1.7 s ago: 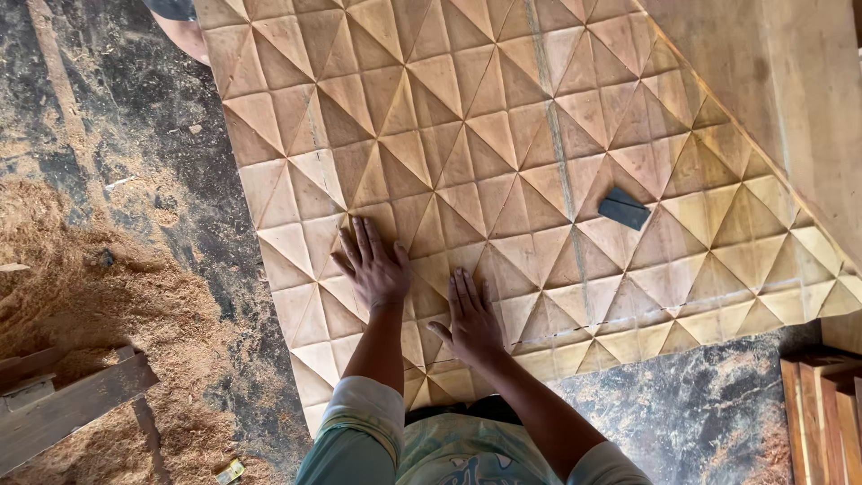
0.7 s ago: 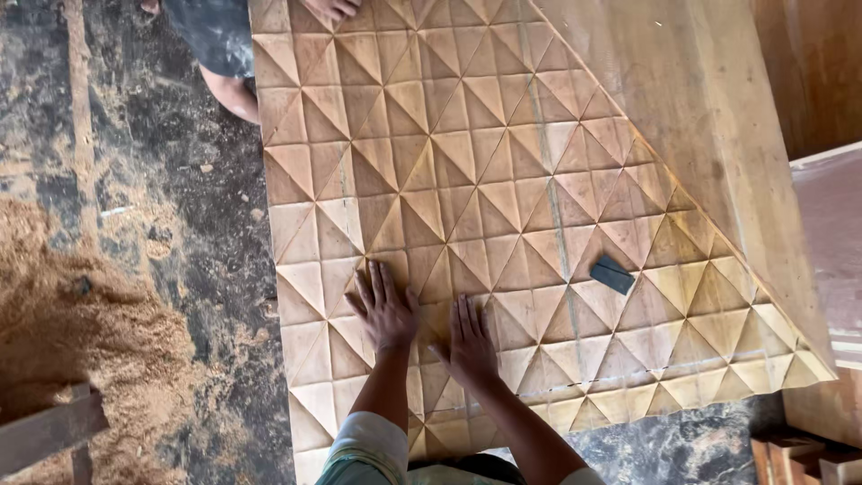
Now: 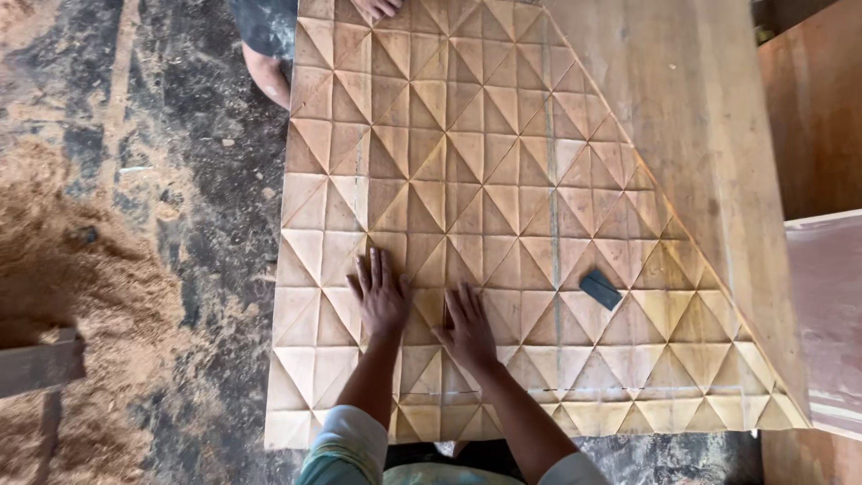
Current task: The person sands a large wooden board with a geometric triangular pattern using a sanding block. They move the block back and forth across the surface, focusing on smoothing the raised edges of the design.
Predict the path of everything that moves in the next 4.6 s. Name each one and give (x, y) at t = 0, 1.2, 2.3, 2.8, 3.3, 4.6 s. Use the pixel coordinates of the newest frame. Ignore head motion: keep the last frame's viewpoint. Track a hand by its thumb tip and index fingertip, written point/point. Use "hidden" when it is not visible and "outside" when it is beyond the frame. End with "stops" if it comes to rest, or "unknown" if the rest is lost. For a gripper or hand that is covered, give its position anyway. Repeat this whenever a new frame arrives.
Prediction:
small reddish-brown sandpaper piece: hidden (434, 266) (434, 248) (441, 267) (439, 263) (433, 251)
left hand: (404, 280)/(381, 253) (411, 302)/(378, 285) (417, 301)/(384, 281) (419, 301)/(385, 283) (420, 304)/(387, 286) (421, 312)/(389, 295)
right hand: (433, 329)/(449, 290) (437, 296)/(435, 269) (423, 301)/(438, 257) (424, 311)/(437, 263) stops

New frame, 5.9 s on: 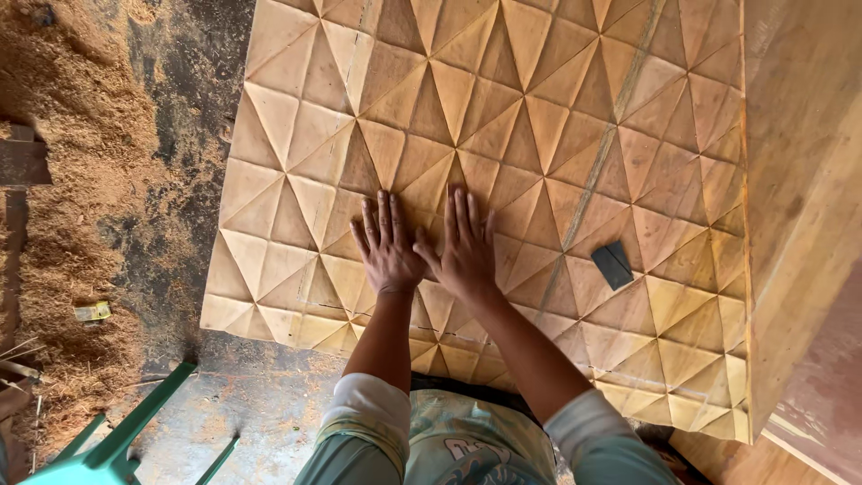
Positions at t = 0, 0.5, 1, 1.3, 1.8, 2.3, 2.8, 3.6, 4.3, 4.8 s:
small reddish-brown sandpaper piece: (455, 190) (469, 147) (475, 186) (468, 163) (474, 179) (464, 155) (469, 163) (481, 194) (475, 173) (468, 159)
right hand: (415, 232)/(452, 183) (435, 216)/(469, 171) (440, 229)/(472, 183) (440, 225)/(470, 181) (439, 228)/(468, 183) (435, 216)/(464, 171) (472, 168)/(482, 166) (481, 198)/(493, 216) (472, 180)/(488, 200) (468, 172)/(482, 187)

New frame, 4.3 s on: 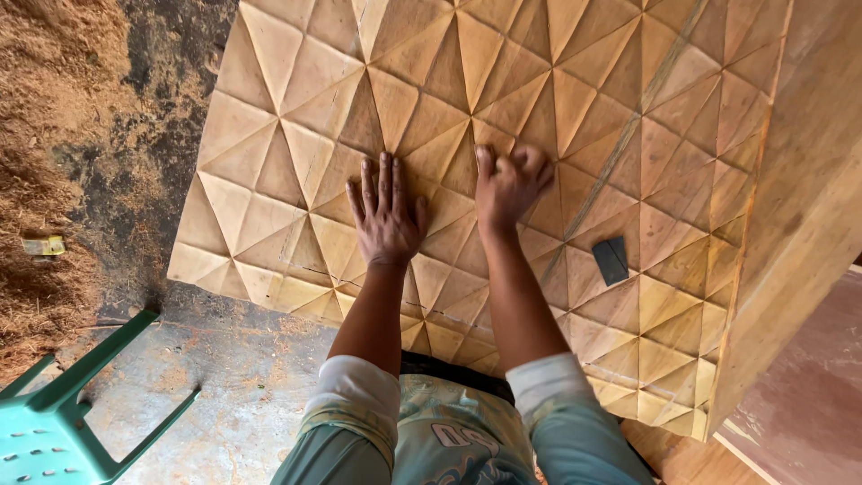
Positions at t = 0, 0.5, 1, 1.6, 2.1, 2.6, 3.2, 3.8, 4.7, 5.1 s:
small reddish-brown sandpaper piece: (483, 148) (480, 133) (484, 170) (480, 140) (487, 146) (490, 181) (483, 137) (489, 183) (508, 135) (508, 138)
right hand: (479, 155)/(493, 180) (477, 147)/(489, 165) (479, 158)/(493, 180) (476, 155)/(490, 177) (482, 156)/(497, 178) (487, 165)/(496, 187) (481, 161)/(489, 177) (484, 164)/(492, 180) (502, 150)/(504, 171) (503, 155)/(506, 171)

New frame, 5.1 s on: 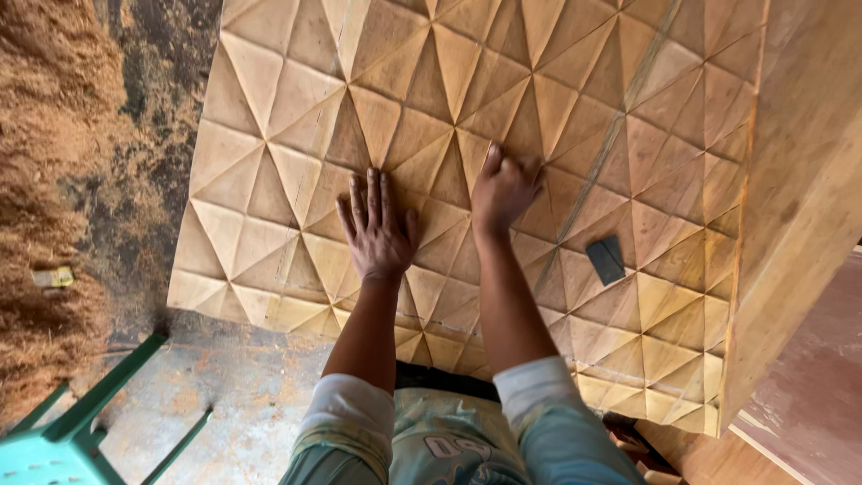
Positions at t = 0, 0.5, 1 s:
small reddish-brown sandpaper piece: (494, 148) (481, 186) hidden
right hand: (490, 166)/(494, 181) (482, 172)/(487, 190) (464, 144)/(485, 155)

